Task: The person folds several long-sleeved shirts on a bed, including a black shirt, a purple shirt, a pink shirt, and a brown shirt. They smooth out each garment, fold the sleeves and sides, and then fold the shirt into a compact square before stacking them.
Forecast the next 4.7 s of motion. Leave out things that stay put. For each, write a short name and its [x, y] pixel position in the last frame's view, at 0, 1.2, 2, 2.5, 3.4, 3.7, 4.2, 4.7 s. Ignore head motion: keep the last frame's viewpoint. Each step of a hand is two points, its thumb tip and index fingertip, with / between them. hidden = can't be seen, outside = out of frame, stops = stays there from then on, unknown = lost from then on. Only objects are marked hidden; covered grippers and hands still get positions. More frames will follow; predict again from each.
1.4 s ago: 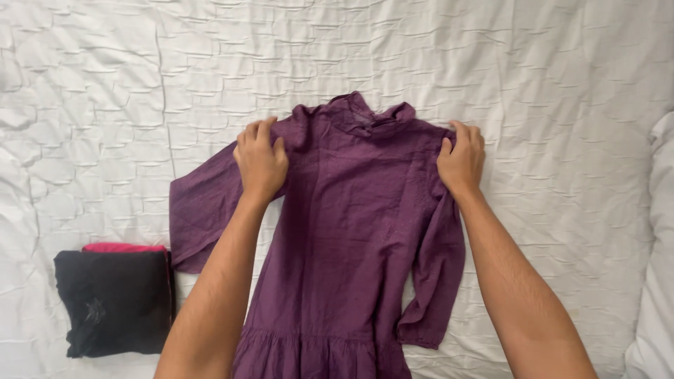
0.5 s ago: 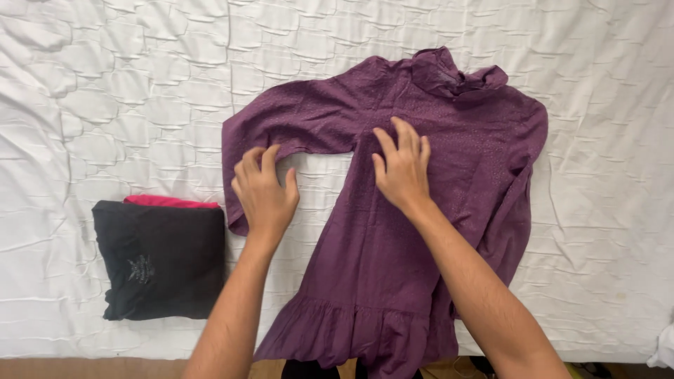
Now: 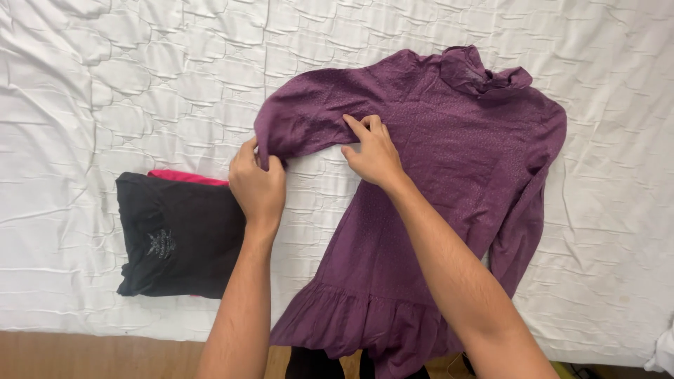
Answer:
purple long-sleeved shirt: [432, 200] [442, 197] [454, 199] [461, 196] [453, 199] [457, 201] [453, 206] [472, 205]
left hand: [272, 157]/[261, 141] [443, 258]/[467, 242] [381, 147]/[378, 133] [406, 147]/[416, 127] [397, 140]/[391, 124] [379, 167]/[358, 141] [363, 253]/[345, 232] [463, 242]/[450, 214]
right hand: [343, 148]/[348, 115] [433, 193]/[440, 161] [558, 188]/[554, 166] [551, 217]/[553, 183] [352, 299]/[339, 259] [387, 257]/[386, 242] [415, 238]/[414, 228] [562, 254]/[591, 255]

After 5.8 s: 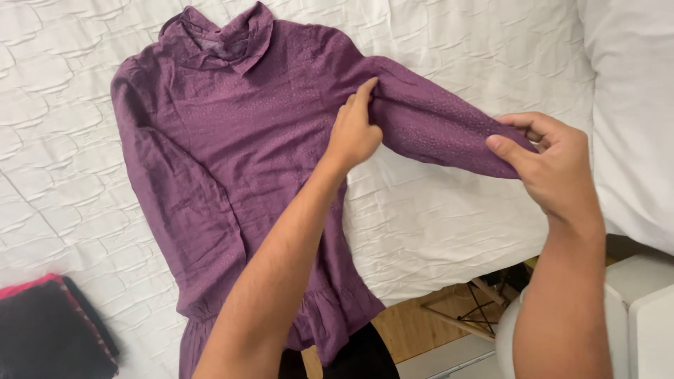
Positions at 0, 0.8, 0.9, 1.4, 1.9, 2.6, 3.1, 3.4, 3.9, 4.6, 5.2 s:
purple long-sleeved shirt: [258, 174] [249, 180] [249, 178] [261, 180] [261, 185] [250, 190] [234, 181] [238, 186] [247, 188] [262, 196] [262, 194]
left hand: [370, 127]/[373, 76] [267, 102]/[280, 48] [255, 110]/[238, 44] [247, 210]/[222, 177] [317, 241]/[326, 210] [184, 216]/[173, 200] [211, 214]/[208, 198] [346, 263]/[347, 243] [322, 263]/[323, 233] [308, 286]/[294, 261] [210, 284]/[168, 276]
right hand: [491, 137]/[494, 122] [199, 272]/[180, 226] [217, 261]/[201, 226] [349, 284]/[359, 280] [386, 289]/[399, 293] [290, 117]/[286, 90] [312, 126]/[314, 105] [326, 195]/[337, 178] [355, 228]/[352, 216] [369, 262]/[372, 248] [153, 164]/[143, 142]

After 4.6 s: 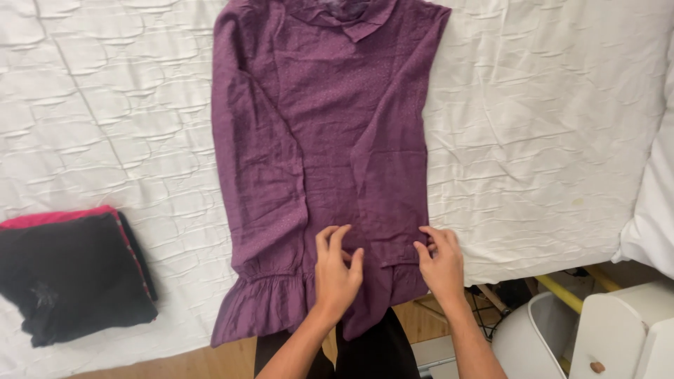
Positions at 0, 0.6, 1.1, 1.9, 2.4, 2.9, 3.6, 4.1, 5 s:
purple long-sleeved shirt: [326, 158] [332, 154] [311, 138] [340, 138] [347, 132] [346, 127] [333, 136] [329, 164] [335, 204]
left hand: [360, 254]/[348, 227] [260, 239]/[217, 225] [256, 276]/[243, 265] [380, 335]/[377, 273] [387, 157]/[387, 133] [412, 78]/[394, 70] [320, 67]/[300, 44] [335, 113]/[331, 85] [345, 330]/[340, 304]
right hand: [417, 240]/[421, 226] [236, 102]/[231, 78] [209, 48]/[215, 20] [329, 56]/[328, 18] [416, 195]/[425, 183] [398, 257]/[406, 247] [327, 317]/[323, 281] [326, 349]/[317, 337] [373, 316]/[376, 310]

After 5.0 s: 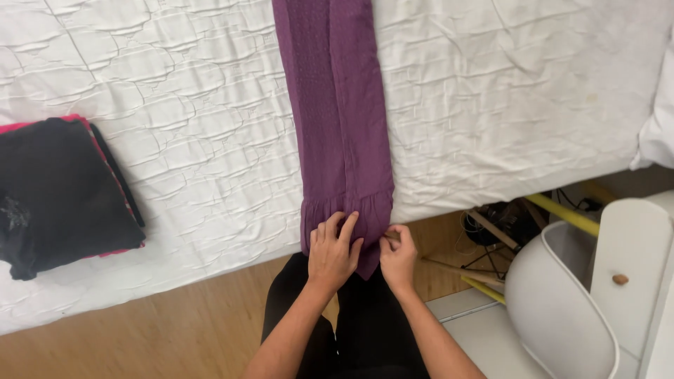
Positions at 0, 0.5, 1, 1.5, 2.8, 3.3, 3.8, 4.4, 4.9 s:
purple long-sleeved shirt: [342, 111] [344, 118] [336, 136] [324, 70] [327, 38] [331, 90] [321, 56] [319, 54] [316, 31]
left hand: [360, 241]/[353, 212] [313, 274]/[298, 264] [315, 279]/[317, 266] [293, 134]/[302, 133] [349, 92]/[347, 69] [367, 173]/[363, 156] [281, 21]/[288, 16] [325, 48]/[319, 1] [314, 70]/[328, 57]
right hand: [385, 238]/[388, 231] [374, 257]/[376, 241] [368, 273]/[377, 249] [395, 102]/[372, 120] [360, 163]/[332, 129] [392, 191]/[354, 193] outside/[322, 3] [324, 41]/[316, 3] [321, 143]/[314, 101]

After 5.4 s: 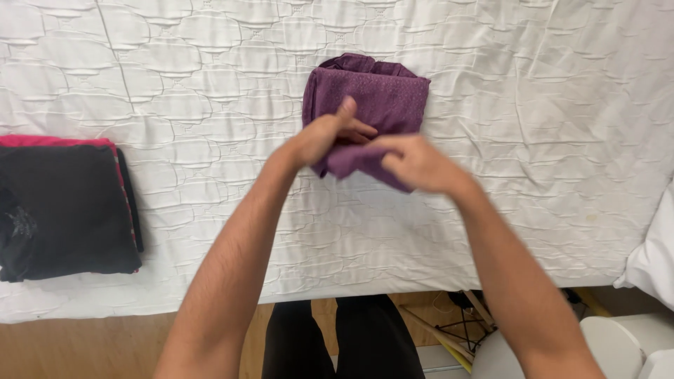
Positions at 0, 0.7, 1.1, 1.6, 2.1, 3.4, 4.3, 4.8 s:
purple long-sleeved shirt: [365, 118] [364, 121] [365, 123] [355, 128] [327, 157] outside outside [7, 254]
left hand: [355, 103]/[370, 132] [339, 157]/[336, 148] [341, 123]/[335, 126] [314, 131]/[306, 124] [310, 220]/[309, 207] outside outside outside
right hand: [389, 164]/[364, 159] [355, 185]/[359, 153] [346, 173]/[355, 136] [355, 190]/[352, 152] [348, 198]/[331, 163] outside outside [128, 369]/[129, 314]

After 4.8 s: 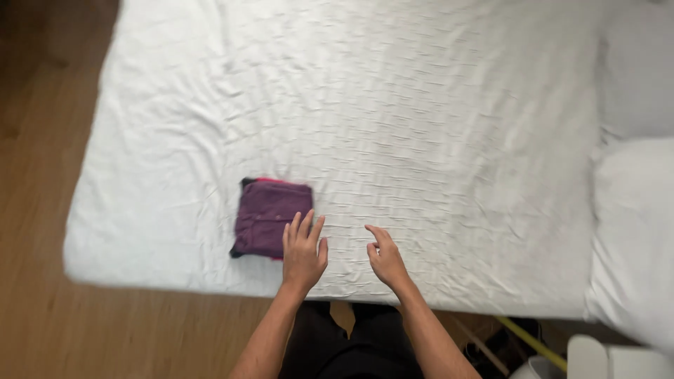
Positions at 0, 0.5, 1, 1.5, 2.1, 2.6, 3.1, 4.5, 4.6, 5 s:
left hand: [325, 241]/[322, 218] [547, 303]/[562, 282] outside outside outside outside unknown
right hand: [370, 243]/[368, 224] [593, 329]/[593, 310] outside outside outside outside outside outside outside [597, 253]/[665, 218]

